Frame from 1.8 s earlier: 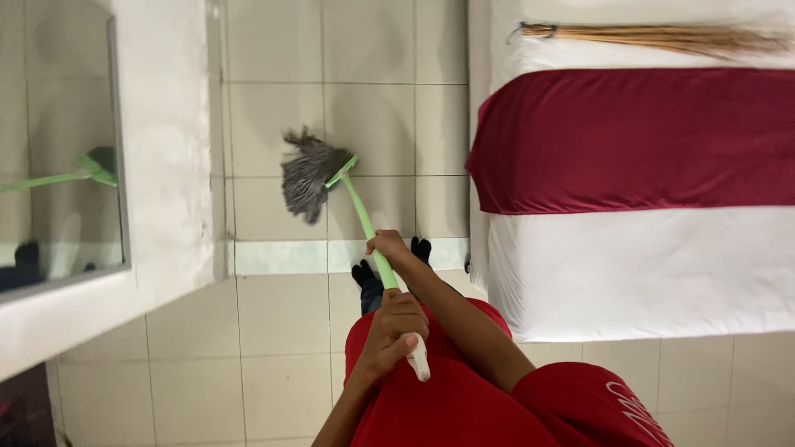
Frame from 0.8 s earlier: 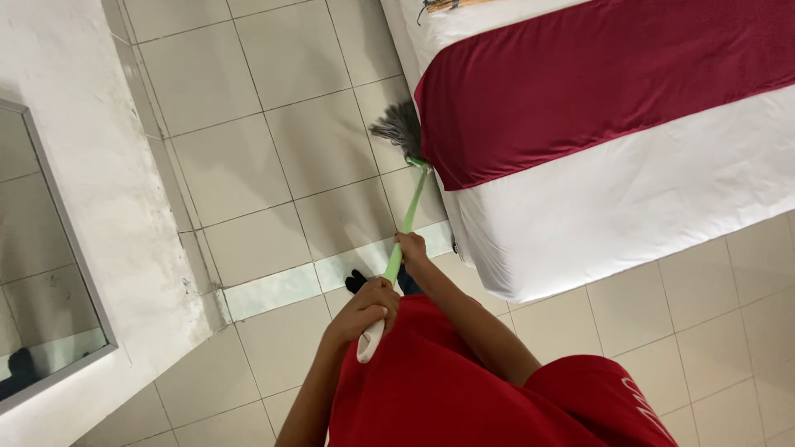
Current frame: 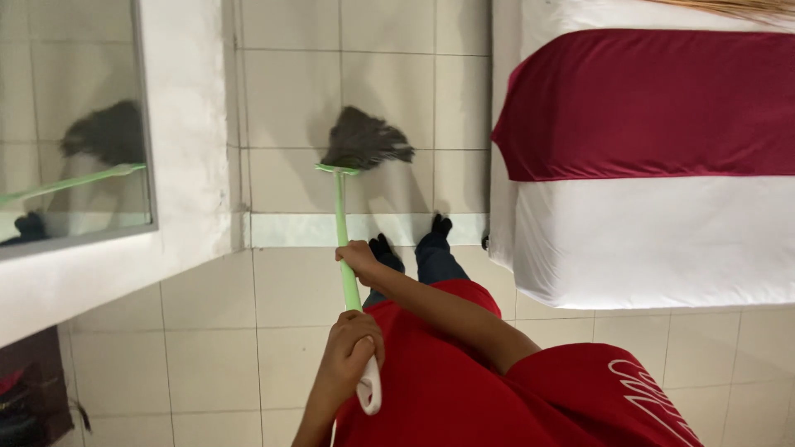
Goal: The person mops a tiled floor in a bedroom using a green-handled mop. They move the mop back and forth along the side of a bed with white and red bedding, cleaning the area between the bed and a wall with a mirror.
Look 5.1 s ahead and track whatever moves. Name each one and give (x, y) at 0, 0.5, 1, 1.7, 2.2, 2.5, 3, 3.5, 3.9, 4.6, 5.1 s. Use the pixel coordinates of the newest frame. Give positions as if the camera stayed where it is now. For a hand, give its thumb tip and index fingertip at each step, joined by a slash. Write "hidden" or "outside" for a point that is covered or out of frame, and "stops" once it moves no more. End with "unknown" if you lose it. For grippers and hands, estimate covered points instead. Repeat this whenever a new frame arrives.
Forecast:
green-handled string mop: (340, 214) (335, 241) (481, 260) (445, 299) (322, 346) (330, 371) (438, 341) (465, 334) (398, 339) (342, 313) (339, 374)
left hand: (367, 341)/(375, 363) (396, 370)/(400, 383) (508, 405)/(493, 424) outside outside outside outside outside outside outside outside
right hand: (337, 259)/(345, 255) (348, 284)/(353, 256) (446, 287)/(450, 268) (413, 320)/(417, 311) (348, 369)/(345, 356) (343, 388)/(348, 376) (396, 353)/(404, 346) (430, 344)/(436, 335) (384, 345)/(384, 344) (342, 330)/(352, 309) (365, 389)/(363, 376)

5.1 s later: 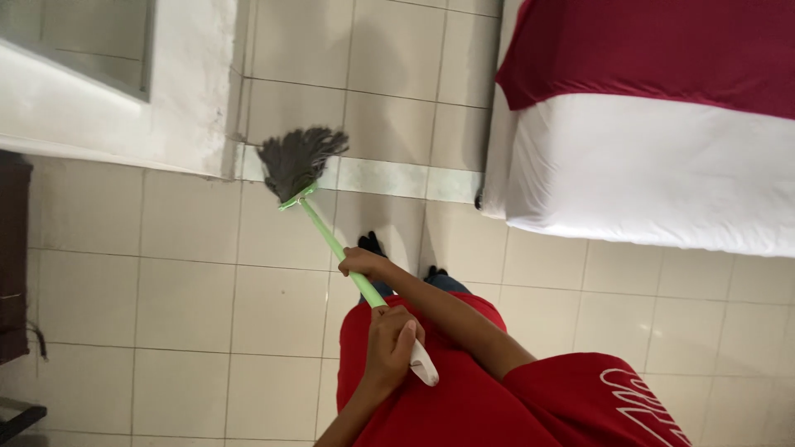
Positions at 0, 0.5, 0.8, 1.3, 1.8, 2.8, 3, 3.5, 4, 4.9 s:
green-handled string mop: (319, 226) (470, 256) (532, 286) (496, 316) (334, 317) (447, 365) (508, 365) (554, 368) (476, 402) outside
left hand: (410, 321)/(420, 347) (533, 393)/(524, 417) (575, 420)/outside outside outside outside outside outside outside outside
right hand: (345, 274)/(344, 266) (431, 296)/(430, 283) (470, 313)/(480, 311) (443, 333)/(448, 329) (334, 347)/(336, 335) (392, 378)/(400, 374) (438, 369)/(447, 365) (496, 363)/(500, 352) (433, 405)/(441, 404) outside/(401, 443)

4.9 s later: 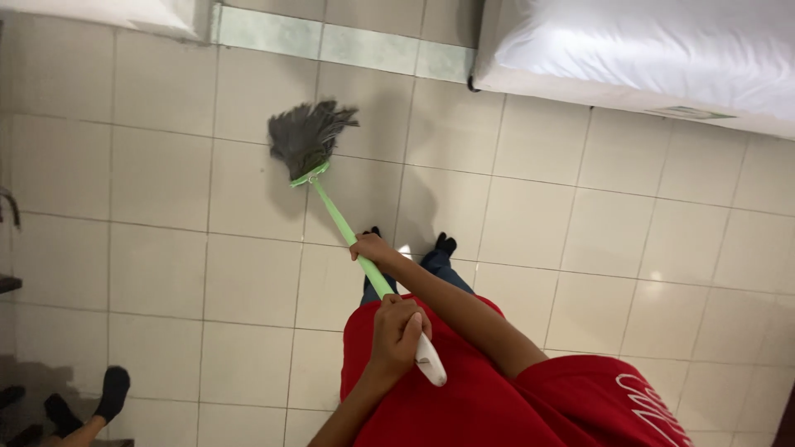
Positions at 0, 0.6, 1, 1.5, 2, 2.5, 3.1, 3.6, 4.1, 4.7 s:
green-handled string mop: (333, 212) (512, 186) (571, 166) (601, 196) (488, 209) (345, 243) (411, 260) (554, 244) (553, 270) (409, 328)
left hand: (416, 314)/(424, 340) (564, 305)/(555, 327) (586, 293)/(571, 306) (591, 297)/(578, 313) (492, 339)/(489, 363) (405, 375)/(416, 395) (440, 412)/(442, 429) (554, 385)/(540, 396) (568, 415)/(565, 435) outside
right hand: (354, 259)/(364, 246) (464, 230)/(471, 215) (511, 208)/(524, 197) (538, 224)/(538, 225) (442, 244)/(443, 243) (353, 289)/(360, 280) (388, 295)/(387, 286) (494, 269)/(503, 261) (497, 291)/(495, 285) (385, 354)/(385, 348)

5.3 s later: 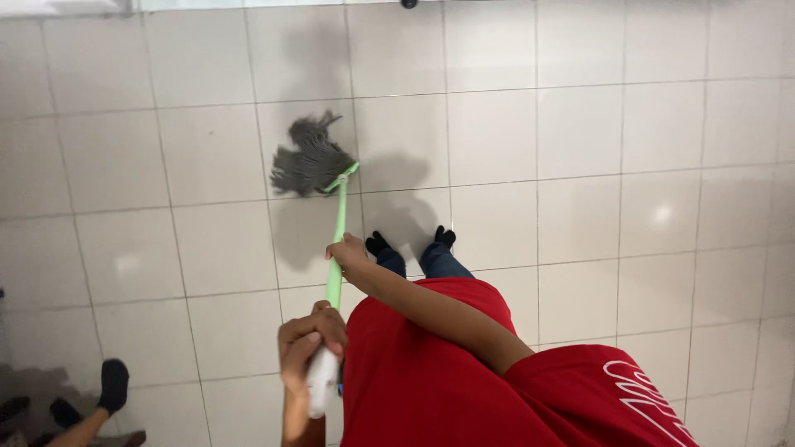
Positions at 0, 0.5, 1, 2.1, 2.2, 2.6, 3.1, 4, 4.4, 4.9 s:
green-handled string mop: (342, 214) (460, 184) (497, 175) (511, 182) (522, 163) (534, 100) (492, 93) (607, 1) (614, 44) (690, 122)
left hand: (321, 337)/(339, 355) (426, 291)/(425, 310) (507, 302)/(505, 317) (655, 288)/(630, 305) (656, 284)/(635, 298) (652, 209)/(626, 226) (656, 135)/(650, 162) outside outside outside
right hand: (330, 257)/(346, 234) (415, 216)/(431, 213) (466, 214)/(470, 207) (482, 216)/(480, 205) (494, 205)/(492, 192) (505, 155)/(507, 145) (488, 145)/(482, 148) (614, 57)/(598, 55) (617, 88)/(613, 91) (667, 150)/(661, 155)

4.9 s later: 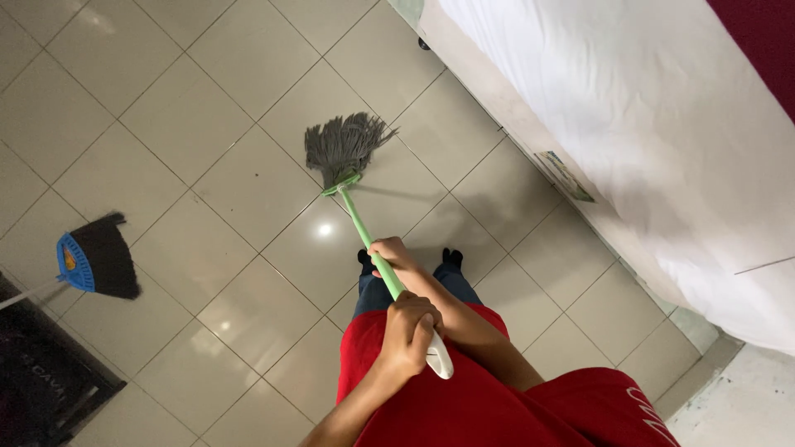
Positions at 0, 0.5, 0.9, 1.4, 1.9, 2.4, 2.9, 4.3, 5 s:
green-handled string mop: (355, 219) (486, 215) (560, 213) (522, 259) (451, 356) (491, 384) (470, 342) (554, 281) (470, 378)
left hand: (430, 317)/(435, 336) (584, 333)/(589, 345) (666, 341)/(647, 346) (622, 397)/(617, 409) outside (595, 404)/(561, 363) (506, 337)/(511, 336) (596, 295)/(600, 301) (513, 365)/(519, 366)
right hand: (369, 252)/(366, 254) (486, 246)/(488, 246) (554, 241)/(556, 242) (508, 276)/(507, 276) (456, 353)/(452, 344) (603, 342)/(552, 321) (583, 378)/(580, 380) (691, 360)/(691, 355) (593, 415)/(567, 392)

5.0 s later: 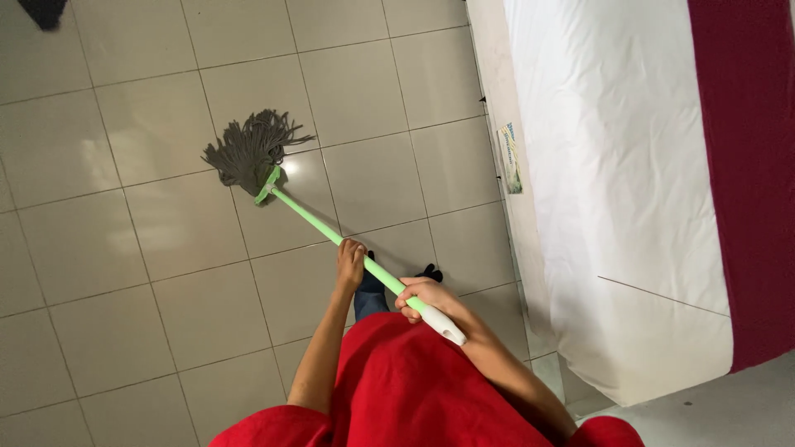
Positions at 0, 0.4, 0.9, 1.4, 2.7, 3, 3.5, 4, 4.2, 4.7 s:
green-handled string mop: (311, 219) (414, 201) (526, 216) (474, 232) (484, 260) (530, 273) (468, 274) (349, 297) (328, 320) (423, 322)
left hand: (360, 246)/(366, 255) (458, 241)/(458, 252) (543, 273)/(535, 279) (502, 285)/(497, 285) (525, 307)/(522, 319) (558, 330)/(547, 333) (505, 322)/(492, 328) (401, 317)/(397, 317) (377, 328)/(378, 330) (455, 332)/(456, 342)
right hand: (399, 296)/(391, 281) (501, 307)/(490, 293) (577, 335)/(569, 326) (553, 355)/(539, 340) (565, 395)/(563, 388) (571, 404)/(568, 396) (526, 399)/(526, 391) (436, 395)/(425, 364) (411, 400)/(400, 374) (501, 418)/(487, 389)

